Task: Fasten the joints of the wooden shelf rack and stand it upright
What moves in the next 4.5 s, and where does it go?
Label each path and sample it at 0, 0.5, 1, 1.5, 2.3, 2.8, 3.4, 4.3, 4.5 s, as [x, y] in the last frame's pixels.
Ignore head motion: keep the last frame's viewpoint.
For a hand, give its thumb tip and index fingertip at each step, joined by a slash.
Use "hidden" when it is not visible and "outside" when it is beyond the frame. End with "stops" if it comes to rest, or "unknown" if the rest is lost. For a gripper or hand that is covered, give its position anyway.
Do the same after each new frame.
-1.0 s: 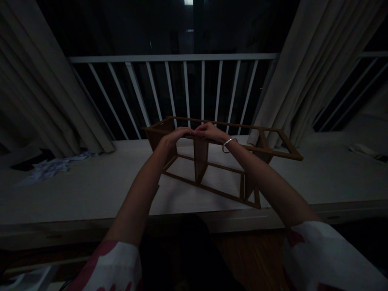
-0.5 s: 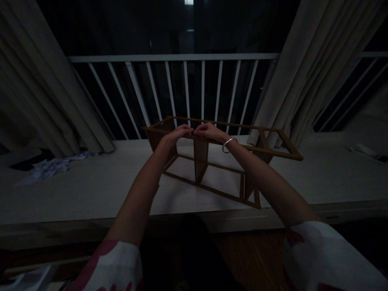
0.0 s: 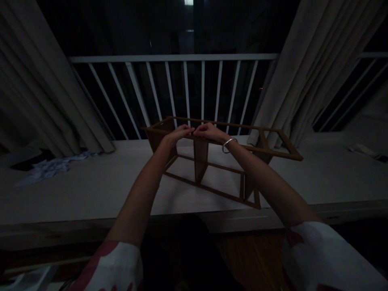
right hand: [196, 134]/[195, 135] [196, 135]/[196, 136] [196, 136]/[198, 136] [197, 137]/[197, 128] [196, 136]/[200, 133] stops

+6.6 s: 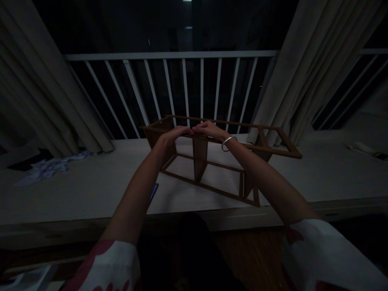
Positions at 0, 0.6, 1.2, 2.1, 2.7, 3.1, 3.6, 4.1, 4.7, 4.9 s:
right hand: [195, 129]/[194, 134] [195, 128]/[194, 133] [194, 132]/[195, 130] [195, 132]/[195, 129] [195, 132]/[196, 127] [200, 125]/[198, 124] [202, 127]/[196, 125] [196, 127]/[198, 128] [195, 128]/[202, 130] [195, 128]/[202, 131]

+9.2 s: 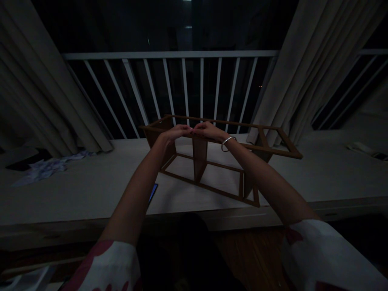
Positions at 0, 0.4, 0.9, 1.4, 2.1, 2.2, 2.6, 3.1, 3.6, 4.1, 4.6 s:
left hand: [192, 130]/[194, 132] [193, 131]/[192, 131] [193, 128]/[191, 130] [194, 129]/[195, 128] [194, 130]/[196, 125] [194, 129]/[194, 124] [195, 129]/[193, 130] [195, 130]/[195, 133] stops
right hand: [194, 131]/[195, 134] [195, 132]/[194, 134] [195, 132]/[194, 134] [195, 133]/[194, 133] [197, 126]/[196, 127] [197, 126]/[196, 125] [196, 128]/[192, 128] [195, 129]/[197, 129] [195, 129]/[199, 131] stops

